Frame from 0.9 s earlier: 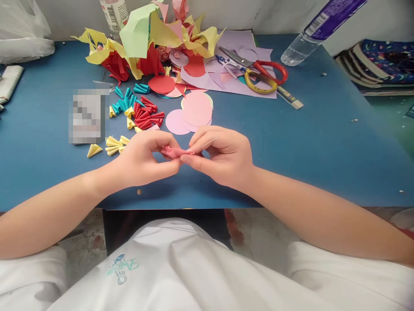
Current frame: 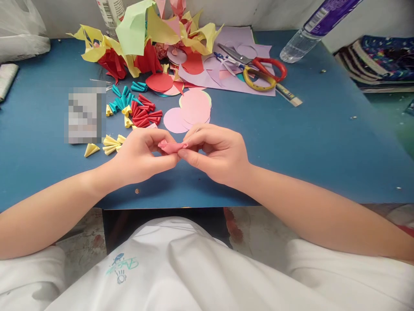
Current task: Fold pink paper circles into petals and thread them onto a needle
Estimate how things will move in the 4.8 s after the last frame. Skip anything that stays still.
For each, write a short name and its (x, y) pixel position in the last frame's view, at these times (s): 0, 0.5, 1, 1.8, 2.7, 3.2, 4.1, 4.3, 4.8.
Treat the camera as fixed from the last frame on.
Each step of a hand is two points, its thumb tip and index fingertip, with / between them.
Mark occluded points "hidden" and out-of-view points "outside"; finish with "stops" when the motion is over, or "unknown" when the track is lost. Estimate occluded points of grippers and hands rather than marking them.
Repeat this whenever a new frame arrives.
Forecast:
folded pink paper petal: (173, 148) (175, 148) (174, 147) (176, 156) (174, 149) (172, 146) (179, 143) (179, 145) (179, 150)
thin silver needle: hidden hidden hidden hidden (187, 136) (205, 132) (186, 158) stops
left hand: (185, 159)/(172, 158) (184, 159)/(174, 159) (175, 156)/(170, 158) (172, 167)/(167, 165) (173, 155)/(168, 161) (169, 151)/(166, 158) (169, 149)/(176, 146) (171, 148)/(172, 150) (176, 154)/(170, 156)
right hand: (170, 159)/(180, 159) (167, 164)/(181, 159) (174, 156)/(174, 156) (169, 172)/(181, 167) (172, 162)/(171, 152) (217, 114)/(215, 118) (173, 153)/(179, 148) (170, 157)/(179, 149) (169, 165)/(176, 151)

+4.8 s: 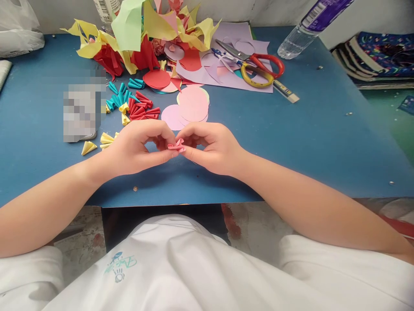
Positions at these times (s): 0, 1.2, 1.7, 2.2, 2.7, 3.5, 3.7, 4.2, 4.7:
folded pink paper petal: (177, 147) (174, 145) (176, 143) (176, 137) (176, 134) (174, 138) (176, 139) stops
left hand: (174, 151)/(168, 153) (183, 157)/(165, 154) (191, 164)/(163, 157) (185, 153)/(170, 150) (187, 150)/(171, 147) (176, 142)/(172, 135) (176, 142)/(172, 144) (181, 142)/(170, 145) (177, 146)/(171, 149)
right hand: (167, 162)/(174, 148) (169, 161)/(172, 151) (169, 160)/(175, 149) (169, 154)/(182, 146) (168, 157)/(176, 147) (179, 143)/(175, 147) (174, 145)/(173, 148) (174, 143)/(168, 147) (164, 157)/(175, 152)

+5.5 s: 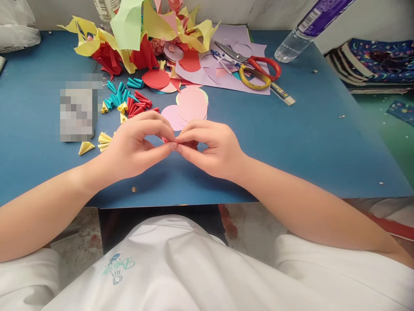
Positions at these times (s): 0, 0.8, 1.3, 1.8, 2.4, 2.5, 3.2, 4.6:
folded pink paper petal: (174, 143) (179, 146) (178, 141) (180, 144) (180, 152) (181, 153) (179, 145) (182, 140)
left hand: (175, 145)/(173, 148) (186, 147)/(176, 140) (190, 155)/(175, 140) (196, 150)/(171, 144) (187, 163)/(180, 159) (189, 163)/(180, 161) (186, 150)/(176, 150) (185, 144)/(173, 142)
right hand: (173, 147)/(172, 154) (171, 163)/(178, 153) (175, 148)/(177, 146) (171, 159)/(177, 148) (175, 160)/(180, 160) (178, 156)/(181, 160) (176, 151)/(176, 152) (178, 151)/(177, 141)

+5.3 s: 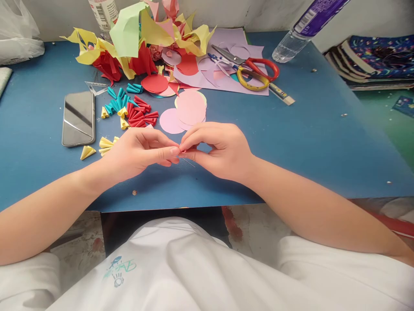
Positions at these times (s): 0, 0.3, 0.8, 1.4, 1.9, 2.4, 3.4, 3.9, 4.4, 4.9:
folded pink paper petal: (182, 151) (181, 150) (181, 144) (181, 150) (179, 158) (153, 129) (146, 126) (148, 133) stops
pink paper circle: (191, 107) (191, 107) (191, 107) (191, 107) (191, 107) (191, 107) (191, 107) (183, 107) (181, 114) (133, 175)
left hand: (192, 152)/(177, 153) (194, 152)/(179, 152) (192, 149)/(179, 145) (182, 155)/(183, 154) (183, 163)/(181, 161) (157, 135)/(152, 135) (148, 125)/(139, 127) (138, 135)/(130, 132) (144, 127)/(135, 131) (160, 149)/(160, 133)
right hand: (179, 152)/(180, 159) (179, 150)/(181, 157) (180, 148)/(179, 152) (178, 150)/(182, 158) (180, 154)/(184, 164) (178, 131)/(198, 138) (181, 126)/(181, 113) (184, 121)/(183, 117) (181, 116)/(177, 112) (157, 142)/(160, 137)

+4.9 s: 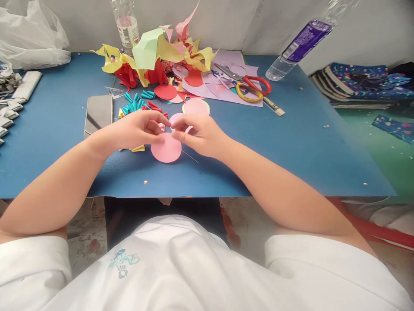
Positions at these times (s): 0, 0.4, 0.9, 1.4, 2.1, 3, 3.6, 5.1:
thin silver needle: (188, 155) (177, 142) (200, 135) (221, 127) stops
pink paper circle: (166, 148) (171, 173) (176, 160) (178, 154) (178, 134) (181, 134) (181, 137) (181, 139)
left hand: (172, 144)/(170, 132) (170, 172)/(174, 162) (172, 161)/(174, 152) (171, 153)/(172, 146) (175, 147)/(171, 144) (170, 163)/(181, 160) (174, 166)/(177, 164) (172, 175)/(177, 172)
right hand: (168, 139)/(170, 136) (179, 146)/(178, 152) (182, 144)/(180, 148) (198, 116)/(205, 121) (189, 150)/(189, 156) (190, 149)/(185, 155) (192, 151)/(188, 160) (190, 158)/(178, 164)

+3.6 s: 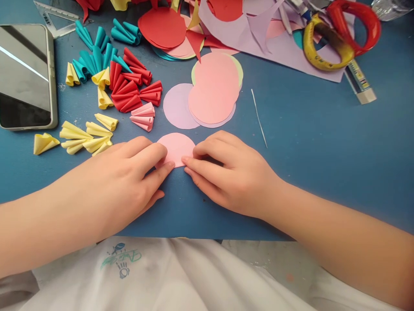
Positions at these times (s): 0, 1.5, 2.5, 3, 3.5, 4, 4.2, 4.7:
pink paper circle: (175, 150) (174, 149) (173, 149) (174, 151) (177, 163) (177, 183) (178, 183) (176, 172)
left hand: (161, 187)/(169, 171) (156, 200)/(168, 183) (161, 190)/(165, 170) (160, 188)/(156, 175) (154, 166)/(164, 178) (160, 174)/(155, 181) (161, 185)/(154, 188) (164, 175)/(159, 188)
right hand: (192, 159)/(185, 170) (188, 169)/(170, 172) (188, 162)/(186, 159) (201, 158)/(199, 170) (183, 172)/(183, 188) (191, 170)/(185, 181) (185, 182)/(190, 188) (191, 172)/(174, 174)

